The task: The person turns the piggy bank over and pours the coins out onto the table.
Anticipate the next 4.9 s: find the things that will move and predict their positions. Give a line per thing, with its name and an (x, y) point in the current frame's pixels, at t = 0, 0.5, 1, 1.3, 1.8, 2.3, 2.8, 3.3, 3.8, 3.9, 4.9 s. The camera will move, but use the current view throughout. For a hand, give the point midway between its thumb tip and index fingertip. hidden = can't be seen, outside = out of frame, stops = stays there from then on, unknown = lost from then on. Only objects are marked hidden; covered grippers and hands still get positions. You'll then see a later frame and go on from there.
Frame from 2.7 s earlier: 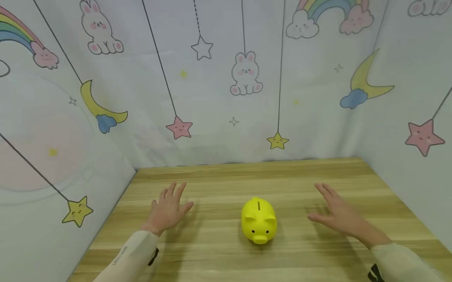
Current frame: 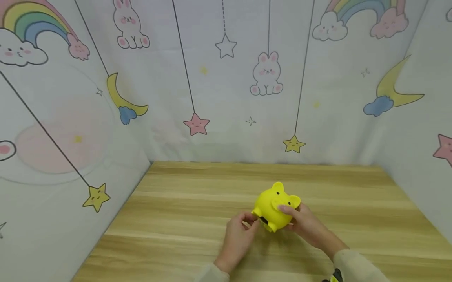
yellow piggy bank: (275, 208) (272, 207) (271, 206) (270, 206) (277, 206) (282, 210) (284, 212) (282, 214) (277, 216) (276, 217) (267, 210)
round black plug: (263, 220) (261, 220) (259, 220) (260, 220) (251, 223) (214, 222) (209, 224) (203, 225) (198, 227) stops
left hand: (255, 219) (260, 218) (257, 219) (257, 220) (245, 224) (205, 224) (191, 224) (223, 207) (255, 201) (260, 202) (254, 199)

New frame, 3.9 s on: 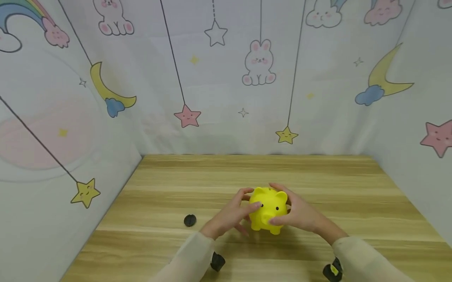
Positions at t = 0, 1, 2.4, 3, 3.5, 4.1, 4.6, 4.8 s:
yellow piggy bank: (268, 209) (260, 202) (263, 211) (262, 208) (262, 210) (264, 206) (263, 200) (263, 201)
left hand: (253, 195) (246, 192) (252, 206) (249, 206) (249, 207) (246, 201) (249, 196) (249, 195)

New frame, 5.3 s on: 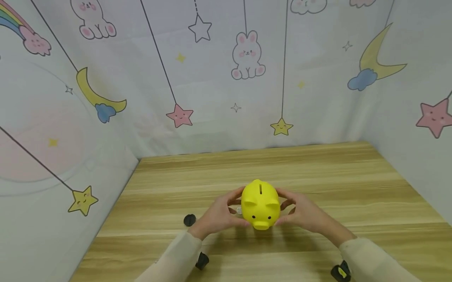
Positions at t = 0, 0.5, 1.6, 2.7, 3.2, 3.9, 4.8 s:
left hand: (246, 201) (245, 202) (242, 199) (242, 200) (243, 188) (241, 187) (243, 190)
right hand: (268, 203) (268, 204) (271, 200) (266, 198) (268, 195) (268, 188) (268, 191)

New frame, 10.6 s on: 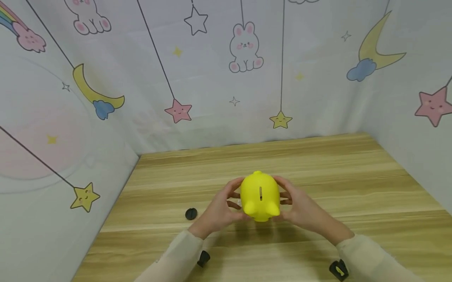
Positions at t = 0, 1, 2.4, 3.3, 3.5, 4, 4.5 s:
left hand: (245, 195) (243, 193) (244, 193) (243, 189) (243, 194) (245, 185) (245, 192)

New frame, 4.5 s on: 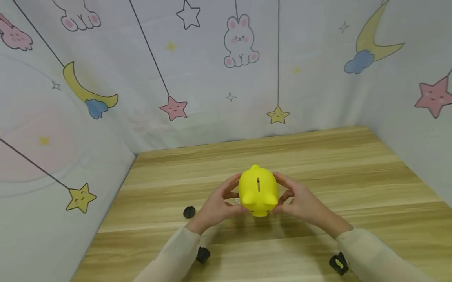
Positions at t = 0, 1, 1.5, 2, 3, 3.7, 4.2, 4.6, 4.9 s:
yellow piggy bank: (258, 190) (257, 203) (257, 194) (258, 191) (257, 189) (257, 190) (258, 193) (260, 190) (258, 188)

